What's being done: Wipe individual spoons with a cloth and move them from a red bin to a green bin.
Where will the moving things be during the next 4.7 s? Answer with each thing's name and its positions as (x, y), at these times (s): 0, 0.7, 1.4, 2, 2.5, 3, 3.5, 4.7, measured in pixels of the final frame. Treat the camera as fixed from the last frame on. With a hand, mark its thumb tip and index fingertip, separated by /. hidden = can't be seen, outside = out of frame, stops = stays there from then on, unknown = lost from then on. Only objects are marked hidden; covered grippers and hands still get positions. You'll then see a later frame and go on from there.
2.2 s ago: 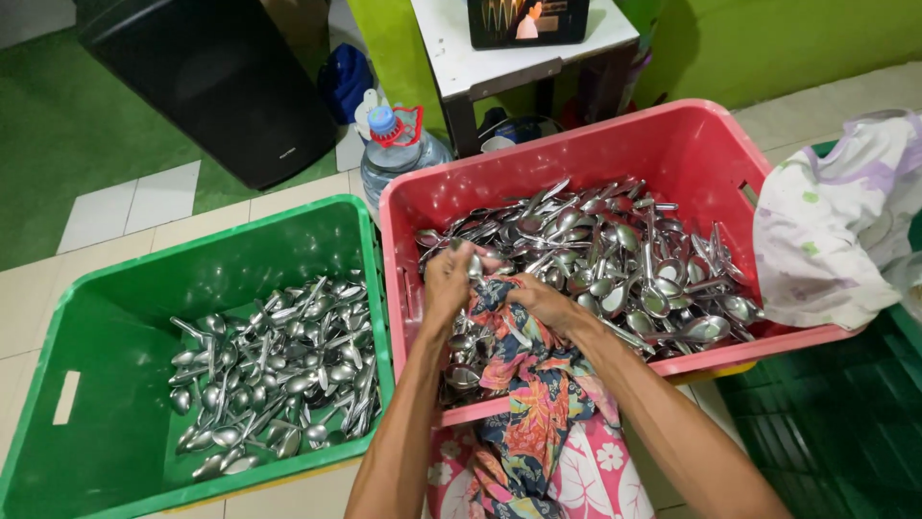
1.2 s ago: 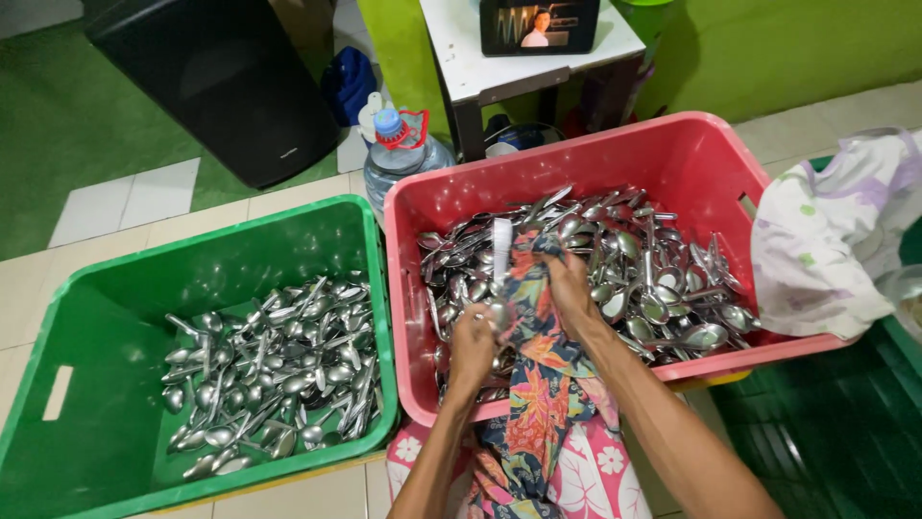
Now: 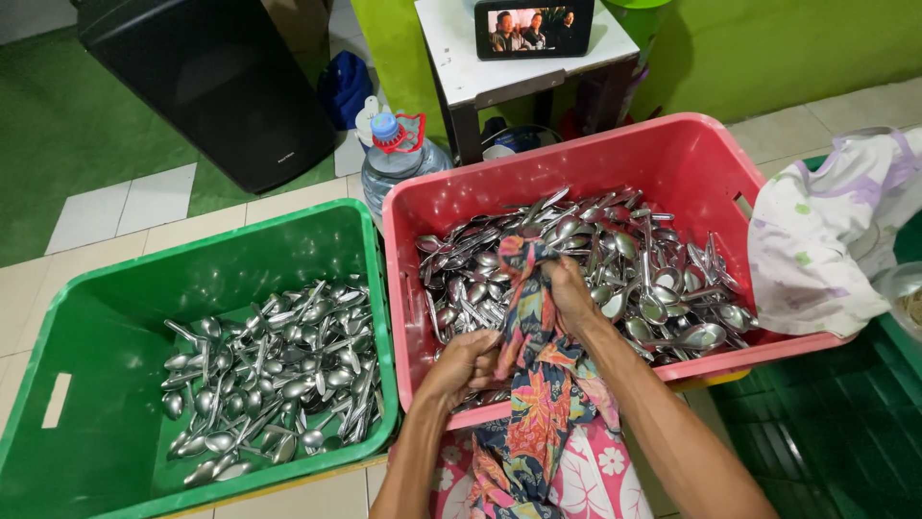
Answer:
floral cloth: (536, 378) (538, 386) (535, 395) (537, 382) (538, 398) (535, 401) (537, 383) (536, 397)
metal spoon: (507, 320) (501, 317) (447, 295) (432, 262) (498, 301) (477, 308) (509, 288) (489, 299)
left hand: (499, 336)/(500, 347) (487, 320)/(493, 323) (413, 279)/(411, 274) (437, 289)/(453, 290) (493, 319)/(505, 318) (476, 328)/(489, 314) (487, 314)/(503, 316) (481, 312)/(501, 321)
right hand: (535, 272)/(523, 269) (510, 276)/(507, 283) (509, 309)/(510, 317) (510, 290)/(497, 274) (515, 273)/(515, 274) (503, 285)/(491, 275) (545, 273)/(531, 251) (523, 288)/(516, 264)

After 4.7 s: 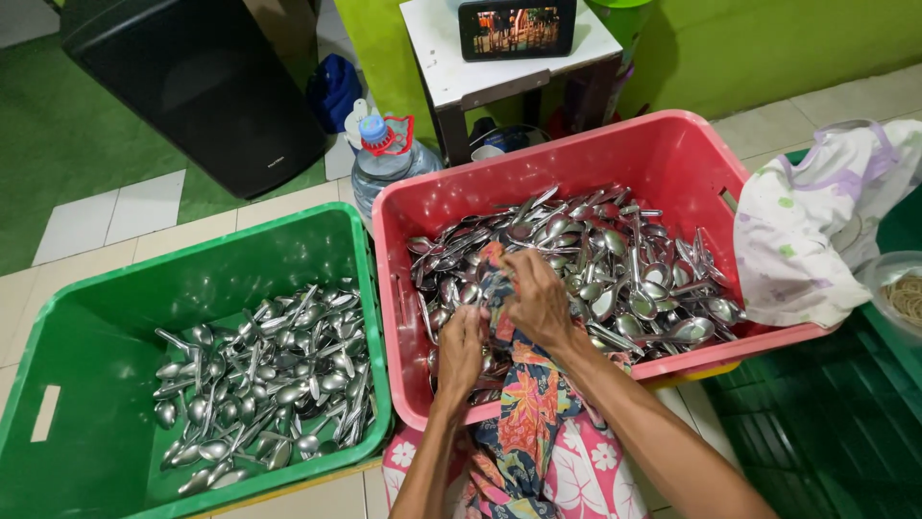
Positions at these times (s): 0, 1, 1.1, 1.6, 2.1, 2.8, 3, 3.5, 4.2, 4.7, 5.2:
metal spoon: (481, 300) (481, 288) (480, 288) (480, 297) (447, 301) (416, 301) (447, 288) (483, 297) (487, 298) (480, 296) (486, 267)
left hand: (473, 314)/(493, 322) (480, 306)/(495, 328) (477, 304)/(494, 333) (474, 295)/(465, 293) (427, 282)/(449, 280) (423, 300)/(443, 293) (447, 306)/(463, 300) (487, 313)/(497, 324) (480, 315)/(496, 325) (482, 314)/(488, 304) (481, 316)/(484, 278)
right hand: (515, 288)/(507, 265) (491, 277)/(480, 273) (490, 287)/(481, 273) (492, 307)/(482, 298) (485, 344)/(488, 340) (493, 304)/(495, 315) (500, 294)/(503, 284) (509, 288)/(493, 261) (512, 295)/(506, 277) (514, 289)/(503, 266) (484, 286)/(479, 286)

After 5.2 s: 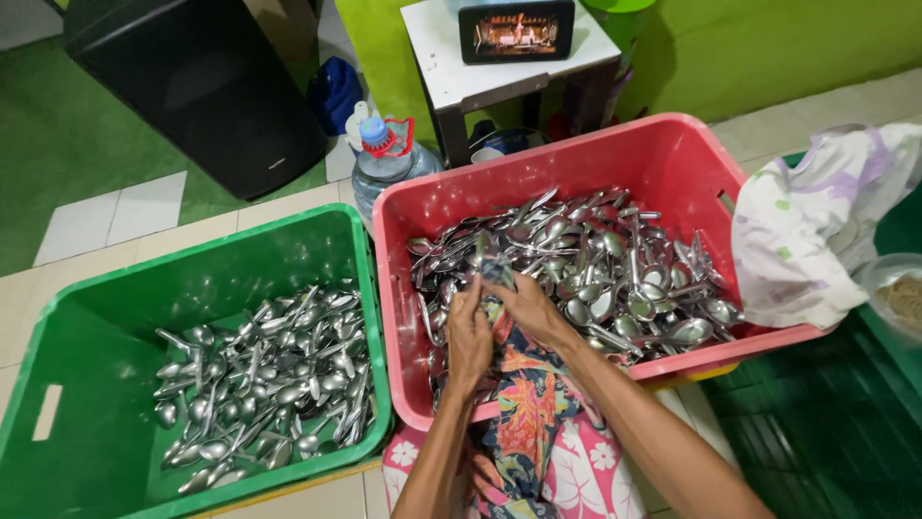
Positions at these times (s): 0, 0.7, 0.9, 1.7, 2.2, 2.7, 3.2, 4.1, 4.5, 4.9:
floral cloth: (527, 396) (522, 405) (518, 410) (524, 401) (526, 386) (526, 389) (527, 392) (524, 398) (529, 376) (522, 388)
metal spoon: (483, 271) (469, 313) (453, 312) (474, 306) (487, 295) (487, 296) (491, 298) (484, 303) (414, 279) hidden
left hand: (477, 319)/(480, 281) (455, 299)/(466, 304) (433, 303)/(442, 302) (479, 323)/(491, 328) (480, 309)/(498, 323) (482, 310)/(499, 328) (485, 311)/(502, 331) (478, 315)/(491, 330) (421, 307)/(439, 308) (397, 281)/(397, 269)
right hand: (481, 290)/(475, 290) (473, 332)/(488, 335) (466, 347)/(486, 345) (508, 305)/(493, 282) (509, 240)/(500, 265) (499, 296)/(505, 298) (497, 296)/(508, 305) (517, 300)/(510, 277) (535, 274)/(543, 261) (529, 267)/(541, 255)

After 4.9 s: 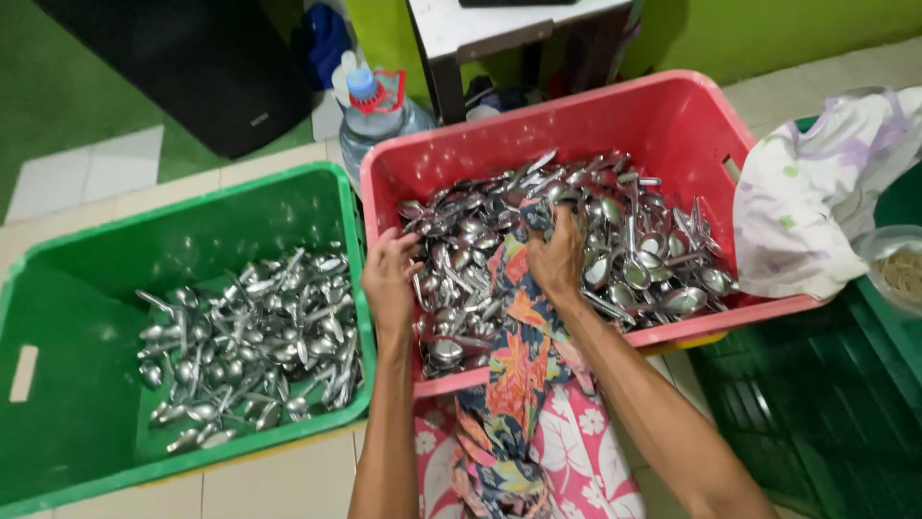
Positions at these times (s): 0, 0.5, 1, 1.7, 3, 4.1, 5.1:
metal spoon: hidden hidden (482, 289) (495, 244) (479, 273) (492, 277) (475, 270)
left hand: (391, 242)/(392, 229) (463, 289)/(464, 285) (475, 292)/(469, 291) (447, 266)/(439, 254) (476, 287)/(487, 301) (488, 294)/(493, 301) (465, 279)/(475, 286)
right hand: (530, 230)/(543, 217) (522, 239)/(531, 226) (516, 239)/(527, 228) (524, 226)/(522, 238) (506, 252)/(500, 248) (523, 252)/(509, 236) (503, 241)/(493, 226)

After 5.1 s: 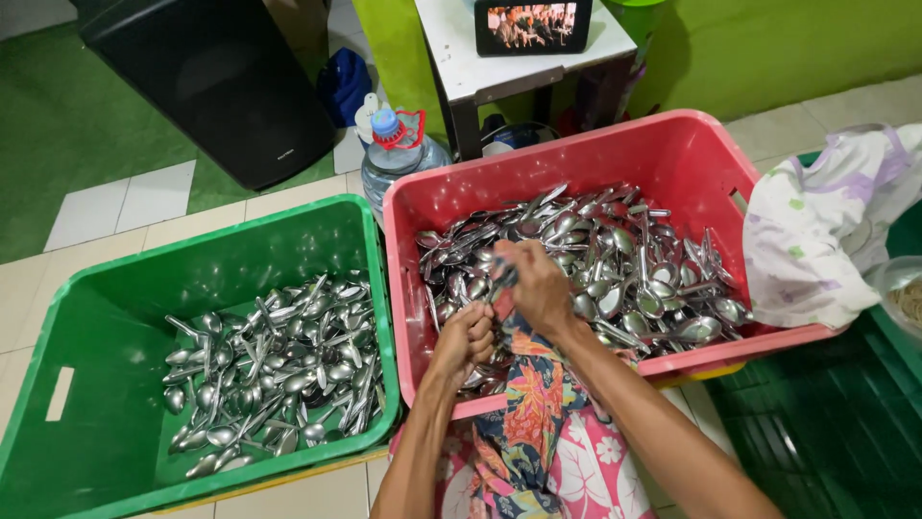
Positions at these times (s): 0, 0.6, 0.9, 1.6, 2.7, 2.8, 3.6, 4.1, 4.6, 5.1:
floral cloth: (530, 392) (533, 391) (534, 381) (534, 377) (537, 377) (537, 379) (533, 382) (528, 370) (531, 298) (541, 308)
metal spoon: (490, 297) (507, 275) (522, 272) (512, 271) (517, 276) (514, 282) (433, 270) (449, 275) (415, 232) (412, 234)
left hand: (480, 305)/(489, 312) (498, 315)/(498, 317) (485, 305)/(486, 293) (502, 308)/(501, 334) (499, 316)/(505, 310) (486, 291)/(487, 286) (406, 256)/(446, 268) (467, 251)/(475, 278) (460, 217)/(443, 235) (415, 210)/(437, 211)
right hand: (516, 269)/(507, 255) (500, 283)/(509, 299) (522, 273)/(527, 287) (513, 277)/(516, 289) (514, 270)/(524, 285) (494, 268)/(501, 279) (507, 277)/(508, 292) (514, 268)/(500, 252) (619, 162)/(572, 216) (534, 265)/(522, 284)

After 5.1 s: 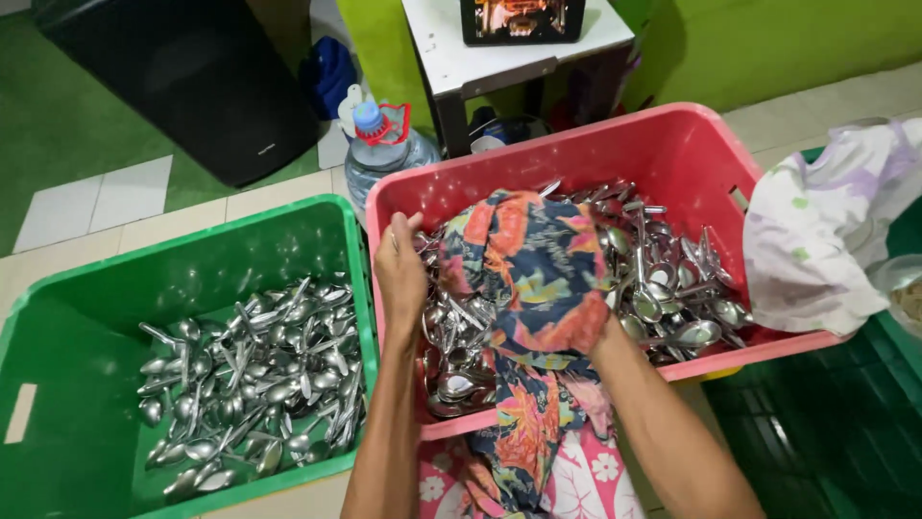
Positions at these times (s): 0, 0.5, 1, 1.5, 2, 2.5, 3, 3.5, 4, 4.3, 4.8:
floral cloth: (536, 317) (498, 367) (499, 374) (521, 337) (523, 351) (517, 340) (511, 351) (502, 334) (495, 371) (501, 379) (516, 357)
metal spoon: (396, 241) (435, 246) (437, 265) (459, 250) (499, 276) (497, 267) (510, 207) (492, 215) (438, 238) (434, 223) (400, 227)
left hand: (399, 216)/(423, 215) (419, 205)/(442, 250) (389, 198)/(414, 202) (447, 266)/(469, 278) (477, 301)/(505, 313) (485, 299)/(504, 300) (453, 275)/(470, 256) (443, 249)/(398, 212) (420, 185)/(440, 182) (446, 226)/(475, 215) (401, 244)/(434, 248)
right hand: (528, 272)/(515, 292) (450, 267)/(442, 292) (483, 297)/(489, 324) (497, 255)/(502, 243) (536, 235)/(515, 260) (534, 220)/(522, 241) (514, 231)/(507, 234) (494, 245)/(498, 272) (460, 279)/(469, 302) (473, 284)/(475, 314) (522, 251)/(511, 264)

